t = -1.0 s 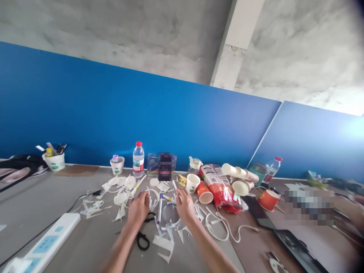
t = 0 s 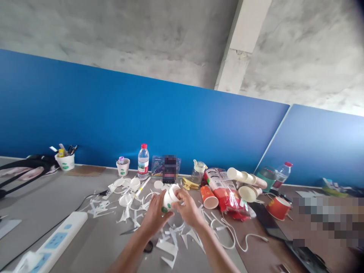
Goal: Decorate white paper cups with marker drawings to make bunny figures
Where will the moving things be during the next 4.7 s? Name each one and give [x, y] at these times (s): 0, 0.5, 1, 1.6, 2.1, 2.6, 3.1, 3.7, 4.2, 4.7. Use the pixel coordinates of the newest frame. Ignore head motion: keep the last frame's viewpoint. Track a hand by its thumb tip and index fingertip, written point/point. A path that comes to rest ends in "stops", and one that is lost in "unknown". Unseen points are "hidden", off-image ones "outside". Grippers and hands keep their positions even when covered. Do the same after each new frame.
white paper cup with green logo: [168, 202] [159, 193] [157, 192] [154, 192] [157, 190] [157, 190] [154, 191] [157, 192] [167, 196] [159, 198]
white paper cup with green logo: [174, 193] [195, 192] [193, 189] stops
white marker with yellow tip: [177, 205] [177, 205] [177, 204] [177, 202] [173, 205] [176, 204] [186, 193] [187, 206] [177, 204] [174, 213]
left hand: [168, 210]/[167, 191] [160, 197]/[156, 183] unknown
right hand: [174, 201]/[176, 203] [194, 195]/[191, 195] [185, 210]/[180, 211] [180, 206]/[176, 208] [175, 208]/[173, 213] [179, 205]/[177, 210] [186, 199]/[181, 192] [184, 202]/[181, 193] [174, 208]/[170, 196] [169, 217]/[164, 204]

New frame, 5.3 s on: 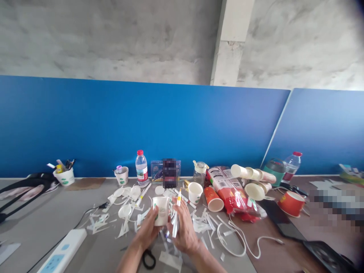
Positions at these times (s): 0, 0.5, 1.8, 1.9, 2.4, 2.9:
left hand: [158, 204]/[165, 207] [152, 201]/[162, 208] [152, 202]/[158, 201] [153, 202]/[159, 202] [158, 203]/[163, 206] [160, 202]/[164, 204]
right hand: [172, 221]/[172, 206] [173, 217]/[176, 201] [176, 218]/[174, 203] [178, 216]/[176, 202] stops

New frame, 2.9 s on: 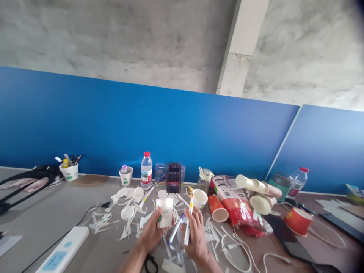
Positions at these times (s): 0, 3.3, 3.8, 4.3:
white marker with yellow tip: [189, 221] [185, 234] [187, 230] [188, 231]
right hand: [185, 223]/[182, 211] [177, 219]/[170, 217] [179, 216]/[172, 217] [180, 216]/[173, 215]

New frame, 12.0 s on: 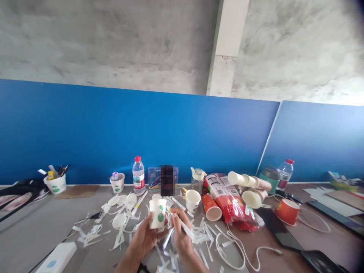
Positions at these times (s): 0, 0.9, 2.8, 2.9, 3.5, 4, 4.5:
right hand: [174, 212]/[168, 216] [169, 217]/[165, 216] unknown

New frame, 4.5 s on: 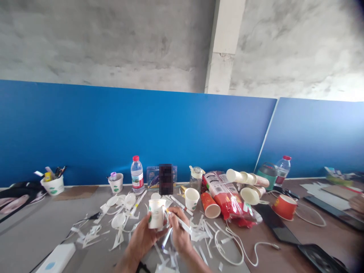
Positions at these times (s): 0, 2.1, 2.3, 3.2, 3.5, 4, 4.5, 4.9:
white paper cup with green logo: [156, 214] [161, 221] [166, 220] [159, 214] stops
white marker with yellow tip: [181, 222] [181, 215] [182, 214] [176, 227] stops
left hand: [153, 211]/[158, 211] [157, 213]/[166, 218] [160, 216]/[166, 215] [159, 213]/[164, 206] [159, 215]/[163, 204] stops
right hand: [171, 212]/[166, 215] [176, 207]/[174, 201] [179, 207]/[176, 200] [170, 219]/[164, 209] [168, 220]/[166, 214] stops

